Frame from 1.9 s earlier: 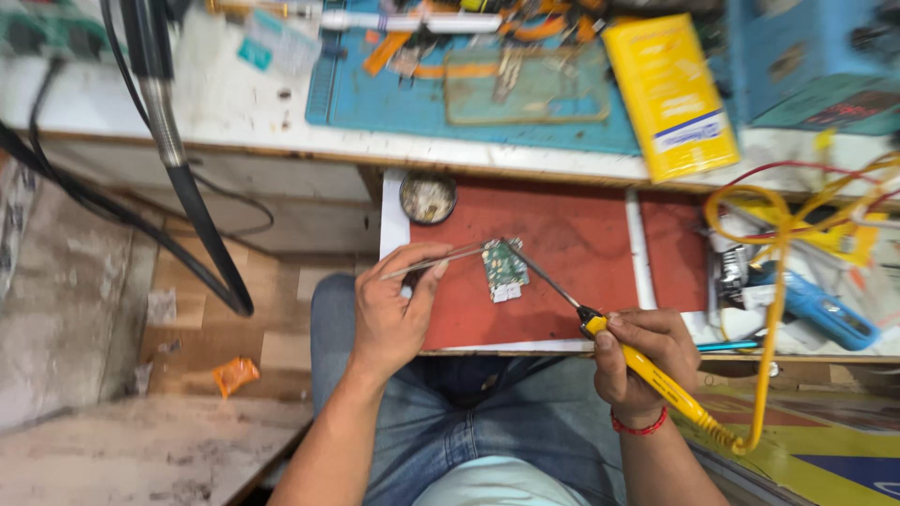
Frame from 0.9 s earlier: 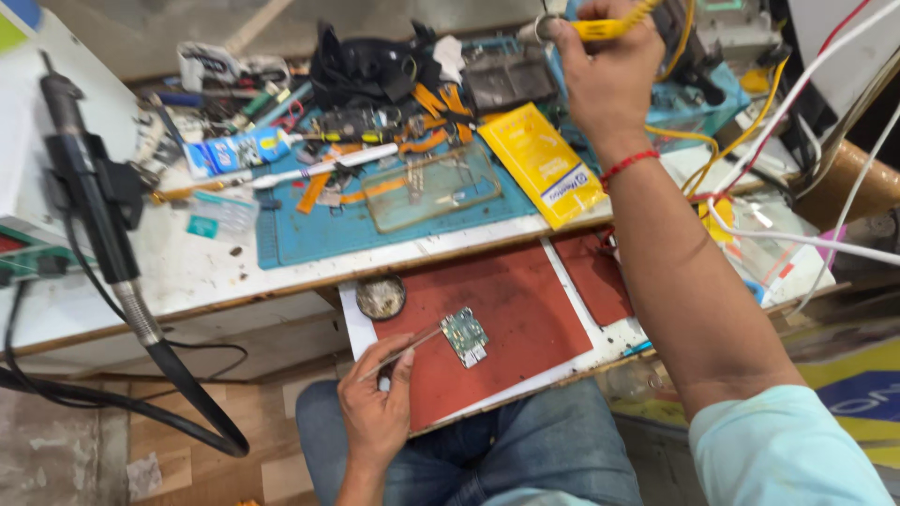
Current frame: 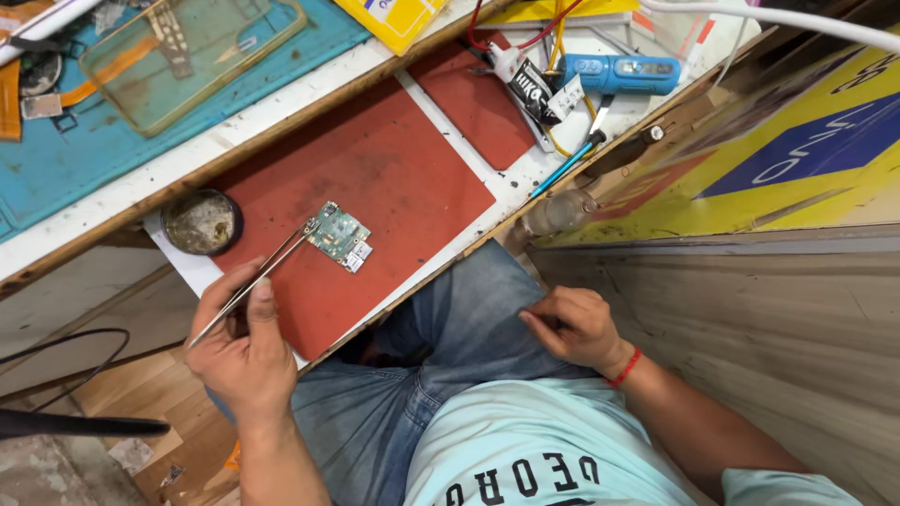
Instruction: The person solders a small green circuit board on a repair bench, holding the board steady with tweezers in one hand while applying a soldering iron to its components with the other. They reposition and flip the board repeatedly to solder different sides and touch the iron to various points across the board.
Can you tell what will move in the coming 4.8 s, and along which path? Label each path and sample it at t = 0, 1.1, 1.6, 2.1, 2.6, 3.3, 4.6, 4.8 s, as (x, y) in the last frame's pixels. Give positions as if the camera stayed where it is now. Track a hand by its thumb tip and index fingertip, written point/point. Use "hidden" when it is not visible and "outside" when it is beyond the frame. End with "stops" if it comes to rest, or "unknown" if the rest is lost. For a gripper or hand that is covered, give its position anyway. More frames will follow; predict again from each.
metal tweezers: (249, 287) (266, 239) (286, 255) (314, 178) (317, 188) (326, 222) (325, 230) (308, 233)
small green circuit board: (339, 236) (346, 203) (371, 212) (382, 142) (386, 151) (397, 191) (396, 194) (376, 195)
left hand: (265, 283)/(256, 269) (276, 240)/(268, 227) (298, 251)/(289, 238) (325, 174)/(315, 162) (331, 184)/(320, 171) (338, 218)/(331, 208) (341, 224)/(332, 211) (324, 228)/(314, 213)
right hand: (516, 314)/(525, 312) outside (554, 215)/(567, 206) (528, 140)/(539, 128) (526, 188)/(535, 179) (585, 296)/(592, 292) (587, 266)/(592, 261) (548, 214)/(562, 209)

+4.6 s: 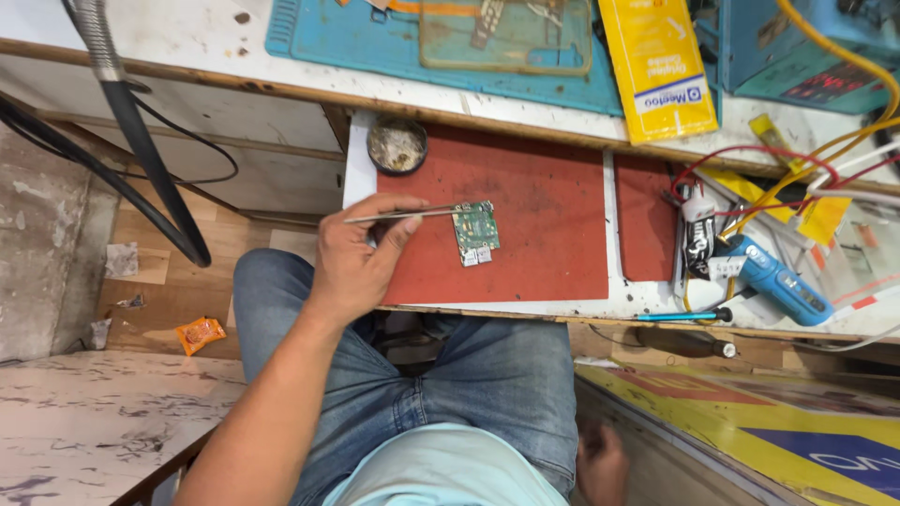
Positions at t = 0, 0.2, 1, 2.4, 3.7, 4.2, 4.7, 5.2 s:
metal tweezers: (402, 215) (388, 207) (379, 192) (378, 200) (387, 197) (390, 202) stops
small green circuit board: (475, 232) (461, 221) (453, 207) (458, 214) (467, 202) stops
left hand: (417, 220)/(419, 206) (404, 213)/(406, 197) (392, 198)/(394, 181) (387, 204)/(390, 189) (398, 201)/(398, 183) (399, 207)/(404, 186) stops
right hand: (570, 413)/(578, 412) (578, 343)/(593, 348) unknown

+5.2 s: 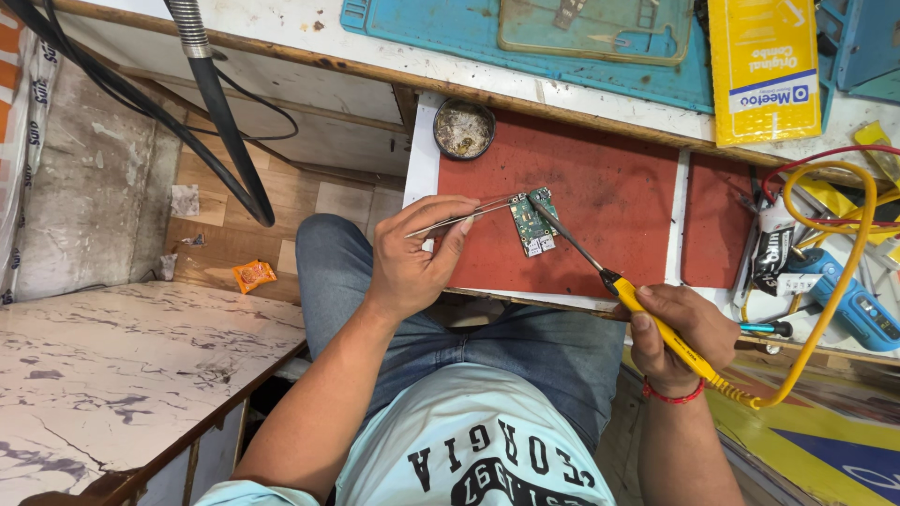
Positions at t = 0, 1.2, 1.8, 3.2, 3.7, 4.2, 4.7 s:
yellow soldering iron: (638, 308) (616, 307) (644, 321) (737, 414) (550, 321) (541, 322) (539, 322)
metal tweezers: (460, 218) (450, 221) (451, 222) (424, 221) (417, 221) stops
small green circuit board: (534, 221) (524, 216) (525, 219) (495, 222) (485, 222) stops
left hand: (465, 223)/(473, 205) (454, 226)/(457, 210) (458, 226)/(462, 212) (430, 227)/(433, 209) (424, 225)/(424, 206) stops
right hand: (639, 306)/(645, 293) (615, 306)/(620, 290) (640, 320)/(647, 301) (754, 441)/(763, 415) (554, 320)/(562, 307) (542, 318)/(551, 305) (539, 313)/(548, 307)

